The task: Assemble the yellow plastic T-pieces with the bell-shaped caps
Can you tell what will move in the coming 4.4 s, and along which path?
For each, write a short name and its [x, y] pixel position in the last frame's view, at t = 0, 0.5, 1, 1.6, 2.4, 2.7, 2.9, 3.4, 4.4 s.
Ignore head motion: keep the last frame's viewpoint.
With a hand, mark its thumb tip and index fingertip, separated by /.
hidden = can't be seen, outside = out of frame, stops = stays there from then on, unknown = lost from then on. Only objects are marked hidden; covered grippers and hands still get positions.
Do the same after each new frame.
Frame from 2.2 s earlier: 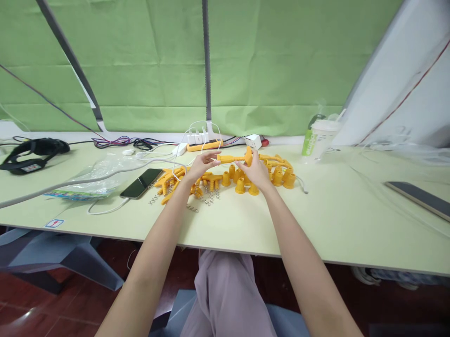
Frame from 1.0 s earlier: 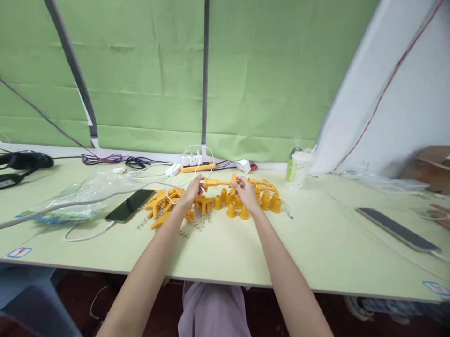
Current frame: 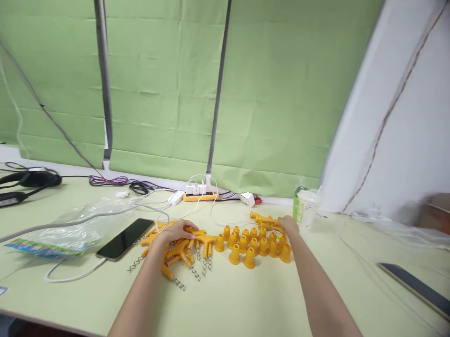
yellow T-piece with metal corkscrew: hidden [195, 227] [231, 227] [266, 227] [241, 217] [246, 219] [247, 217] [238, 206] [244, 213]
yellow bell-shaped cap: hidden hidden [228, 242] [224, 231] [210, 221] [209, 222] [211, 221] [217, 212] [225, 219]
left hand: [194, 239]/[197, 232] [198, 233]/[200, 223] [232, 230]/[229, 212] [224, 230]/[220, 227] [216, 225]/[212, 215] [215, 226]/[207, 219] [216, 227]/[206, 218] [224, 214]/[214, 211] [224, 217]/[223, 217]
right hand: [277, 219]/[278, 220] [235, 241]/[232, 237] [230, 229]/[227, 224] [272, 221]/[269, 218] [243, 215]/[246, 212] [248, 217]/[250, 216] [249, 215]/[251, 214] [239, 205]/[238, 201] [247, 213]/[248, 211]

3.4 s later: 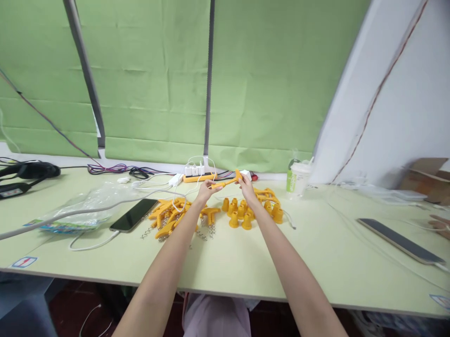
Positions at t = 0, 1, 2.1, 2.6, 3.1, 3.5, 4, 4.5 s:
yellow T-piece with metal corkscrew: [236, 179] [242, 185] stops
yellow bell-shaped cap: [217, 185] [225, 191] [218, 190] stops
left hand: [223, 187]/[214, 185] [224, 189]/[222, 190] [222, 193]/[215, 188] [221, 194]/[215, 187] [221, 196]/[215, 187] [221, 195]/[214, 186] [219, 194]/[213, 186] [219, 189]/[214, 179]
right hand: [237, 177]/[236, 174] [245, 184]/[246, 183] [246, 186]/[241, 182] [241, 188]/[242, 187] [241, 187]/[242, 189] [242, 186]/[241, 184] [239, 189]/[239, 186] [240, 185]/[240, 190]

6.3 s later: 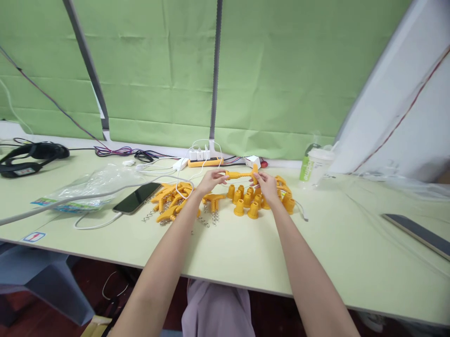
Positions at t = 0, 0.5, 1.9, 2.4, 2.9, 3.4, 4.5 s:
left hand: [230, 177]/[228, 173] [233, 181]/[235, 172] [236, 176]/[234, 173] [233, 176]/[232, 171] [227, 167]/[222, 175] [224, 167]/[220, 175] [223, 169]/[220, 176]

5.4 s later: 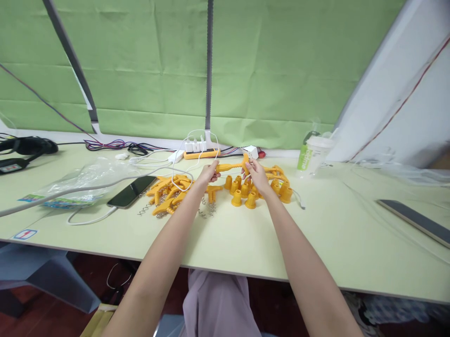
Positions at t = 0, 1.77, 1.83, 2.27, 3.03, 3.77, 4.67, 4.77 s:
yellow T-piece with metal corkscrew: [243, 165] [278, 168] stops
yellow bell-shaped cap: [222, 168] [261, 167] stops
yellow T-piece with metal corkscrew: hidden hidden hidden hidden [183, 186] [207, 160] [238, 153] [239, 155]
left hand: [219, 161]/[217, 168] [213, 183]/[209, 180] [211, 186]/[208, 181] [193, 194]/[199, 184] [186, 203]/[194, 193] [206, 162]/[209, 164] [228, 171]/[227, 162] [227, 172]/[226, 166]
right hand: [245, 161]/[246, 167] [282, 164]/[277, 165] [281, 164]/[277, 166] [287, 170]/[286, 169] [238, 196]/[235, 193] [234, 166]/[233, 166] [233, 153]/[233, 160] [236, 153]/[235, 163]

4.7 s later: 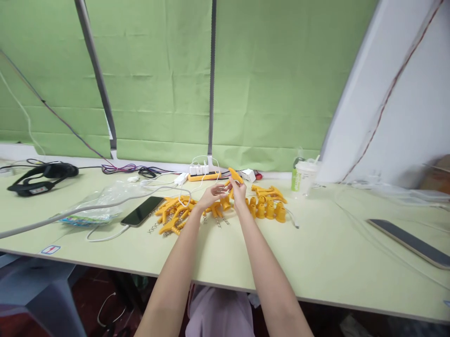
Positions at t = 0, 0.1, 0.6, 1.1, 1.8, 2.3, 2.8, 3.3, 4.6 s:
yellow T-piece with metal corkscrew: [235, 177] [236, 179] [242, 185] [242, 185] [242, 186] [238, 188] [237, 187] [232, 186] [225, 184]
yellow bell-shaped cap: [226, 192] [227, 193] [228, 196] [216, 186] [209, 189] [211, 187] [217, 187] [212, 186] [208, 185]
left hand: [226, 192]/[225, 185] [226, 194]/[225, 188] [235, 199]/[235, 193] [213, 186]/[217, 182] [206, 185]/[207, 187] [205, 182]/[208, 186] [213, 185]/[215, 182] [207, 184]/[210, 182] [202, 183]/[206, 183]
right hand: [230, 177]/[231, 183] [233, 178]/[232, 185] [240, 183]/[238, 187] [244, 181]/[238, 185] [241, 180]/[237, 186] [239, 181]/[235, 187] [238, 182]/[236, 183] [235, 185]/[232, 176] [227, 187]/[226, 183]

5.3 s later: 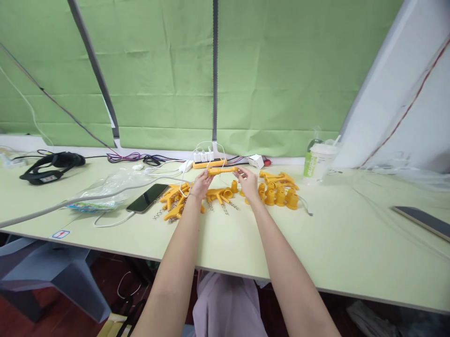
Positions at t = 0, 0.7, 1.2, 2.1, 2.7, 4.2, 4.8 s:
yellow bell-shaped cap: [214, 171] [216, 170] [221, 171] stops
left hand: [208, 170]/[211, 166] [212, 171]/[212, 164] [218, 172]/[220, 168] [217, 168]/[220, 169] [217, 169]/[220, 170] [217, 168]/[220, 176] [217, 168]/[220, 176]
right hand: [235, 172]/[234, 169] [235, 172]/[235, 166] [242, 166]/[242, 173] stops

